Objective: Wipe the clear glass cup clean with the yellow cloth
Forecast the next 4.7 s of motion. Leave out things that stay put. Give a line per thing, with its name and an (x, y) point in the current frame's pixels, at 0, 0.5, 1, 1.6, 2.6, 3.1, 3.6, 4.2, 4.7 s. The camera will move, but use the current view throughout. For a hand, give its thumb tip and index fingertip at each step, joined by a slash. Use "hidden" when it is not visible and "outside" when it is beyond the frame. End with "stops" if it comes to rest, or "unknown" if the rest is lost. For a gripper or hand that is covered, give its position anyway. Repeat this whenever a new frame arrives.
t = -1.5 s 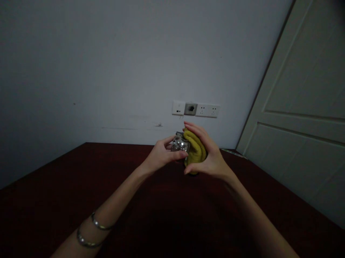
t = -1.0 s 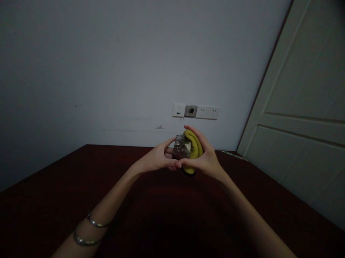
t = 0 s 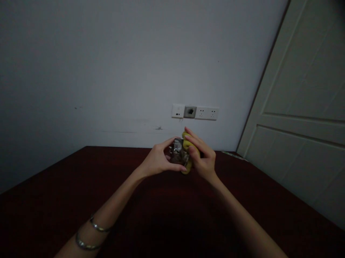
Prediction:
left hand: (187, 171)/(183, 140) (187, 170)/(182, 138) (185, 167)/(183, 139) (185, 169)/(183, 138) (187, 165)/(184, 144) (183, 162)/(181, 142) (185, 161)/(182, 141) (184, 157)/(182, 144) (184, 156)/(182, 144)
right hand: (188, 148)/(184, 137) (189, 145)/(184, 136) (181, 152)/(175, 143) (184, 145)/(180, 139) (183, 147)/(179, 141) (178, 154)/(170, 149) (182, 145)/(177, 139) (182, 149)/(179, 142) (188, 146)/(181, 136)

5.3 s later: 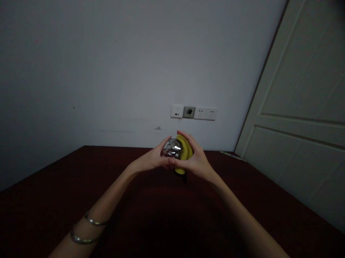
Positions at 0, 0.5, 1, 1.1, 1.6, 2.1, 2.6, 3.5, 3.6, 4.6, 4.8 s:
clear glass cup: (172, 150) (177, 149) (173, 150) (173, 150) (172, 151) (172, 151) (171, 151) (178, 151) stops
left hand: (178, 163)/(175, 137) (180, 167)/(177, 135) (183, 165)/(176, 136) (183, 166)/(176, 136) (182, 164)/(177, 134) (183, 163)/(177, 134) (184, 163)/(176, 133) stops
right hand: (171, 161)/(177, 132) (175, 149)/(180, 131) (184, 144)/(177, 141) (184, 144)/(176, 142) (181, 145)/(175, 142) (177, 151)/(171, 146) (178, 149)/(172, 144) (186, 138)/(181, 134) (184, 140)/(179, 136) (188, 141)/(183, 136) (187, 145)/(182, 140)

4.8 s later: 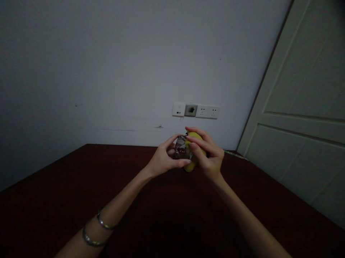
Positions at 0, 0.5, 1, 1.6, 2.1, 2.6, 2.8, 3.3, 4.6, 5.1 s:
clear glass cup: (182, 149) (181, 147) (179, 146) (179, 147) (177, 146) (179, 149) (180, 146) (187, 137) (179, 143) (180, 143)
yellow cloth: (194, 150) (193, 151) (192, 151) (192, 151) (191, 150) (194, 151) (197, 149) (205, 141) (194, 149) (195, 149)
left hand: (190, 163)/(183, 136) (190, 159)/(181, 136) (191, 159)/(180, 136) (191, 161)/(179, 135) (189, 163)/(180, 134) (188, 165)/(181, 135) (188, 161)/(181, 131) (196, 148)/(192, 128) (187, 163)/(184, 132) (185, 163)/(181, 126)
right hand: (192, 143)/(187, 138) (190, 144)/(185, 139) (188, 147)/(182, 144) (190, 142)/(184, 138) (186, 146)/(180, 142) (186, 159)/(182, 130) (176, 173)/(185, 124) (179, 159)/(201, 112) (195, 134)/(192, 123) (193, 140)/(188, 130)

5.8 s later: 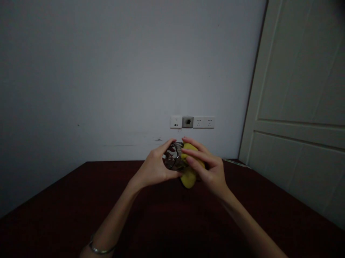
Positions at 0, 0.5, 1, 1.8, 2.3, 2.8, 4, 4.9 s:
clear glass cup: (174, 157) (175, 158) (179, 159) (178, 159) (177, 159) (181, 157) (182, 158) (179, 158)
yellow cloth: (190, 165) (189, 161) (192, 162) (191, 163) (192, 161) (197, 162) (195, 162) (194, 161)
left hand: (183, 174)/(177, 140) (178, 172)/(179, 141) (186, 177)/(182, 144) (187, 175)/(182, 147) (188, 176)/(182, 147) (190, 170)/(188, 154) (189, 182)/(182, 148) (190, 178)/(184, 143)
right hand: (188, 158)/(181, 152) (185, 160)/(177, 154) (190, 156)/(184, 149) (188, 156)/(181, 150) (188, 159)/(182, 153) (181, 188)/(190, 140) (189, 159)/(186, 135) (191, 153)/(185, 146)

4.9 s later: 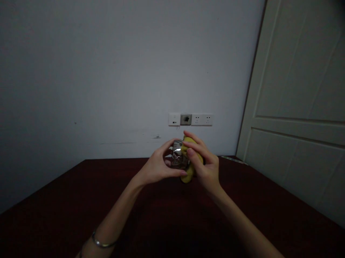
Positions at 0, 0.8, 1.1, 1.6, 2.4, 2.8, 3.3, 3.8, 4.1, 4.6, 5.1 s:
clear glass cup: (177, 156) (174, 156) (173, 158) (173, 158) (176, 159) (174, 155) (176, 155) (176, 155) (177, 154) (173, 149) (173, 155)
yellow cloth: (191, 158) (188, 161) (186, 159) (187, 160) (190, 164) (188, 160) (189, 160) (187, 161) (187, 161) (182, 151) (184, 155)
left hand: (188, 175)/(182, 141) (177, 167)/(185, 142) (177, 166)/(185, 142) (186, 177)/(182, 147) (186, 173)/(184, 150) (183, 168)/(182, 147) (185, 169)/(180, 146) (183, 168)/(181, 147) (183, 164)/(181, 149) (177, 152)/(176, 150) (177, 173)/(174, 144)
right hand: (189, 150)/(183, 144) (184, 153)/(177, 146) (181, 158)/(175, 151) (183, 160)/(177, 153) (185, 150)/(179, 144) (182, 154)/(175, 147) (186, 150)/(181, 144) (184, 154)/(179, 148) (186, 150)/(179, 144) (169, 162)/(173, 134) (173, 157)/(175, 136)

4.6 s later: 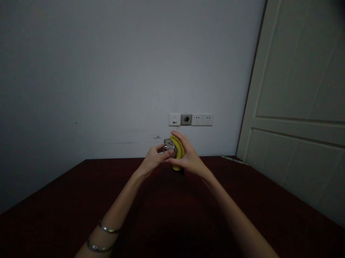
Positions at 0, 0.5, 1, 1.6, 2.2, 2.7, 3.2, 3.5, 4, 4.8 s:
clear glass cup: (170, 148) (170, 154) (171, 153) (169, 151) (170, 151) (164, 151) (164, 154) (170, 154) (170, 153) (171, 149)
yellow cloth: (179, 150) (182, 154) (180, 155) (179, 155) (178, 156) (177, 156) (175, 152) (182, 158) stops
left hand: (174, 151)/(174, 149) (174, 172)/(172, 144) (176, 169)/(172, 148) (177, 164)/(174, 148) (176, 165)/(173, 148) (175, 165)/(171, 147) (175, 167)/(173, 146) (178, 169)/(173, 150) (179, 165)/(175, 150) (178, 156)/(176, 152)
right hand: (166, 161)/(170, 133) (170, 156)/(173, 136) (178, 146)/(173, 134) (176, 149)/(171, 141) (177, 148)/(172, 141) (172, 154)/(165, 149) (172, 157)/(163, 153) (178, 147)/(172, 142) stops

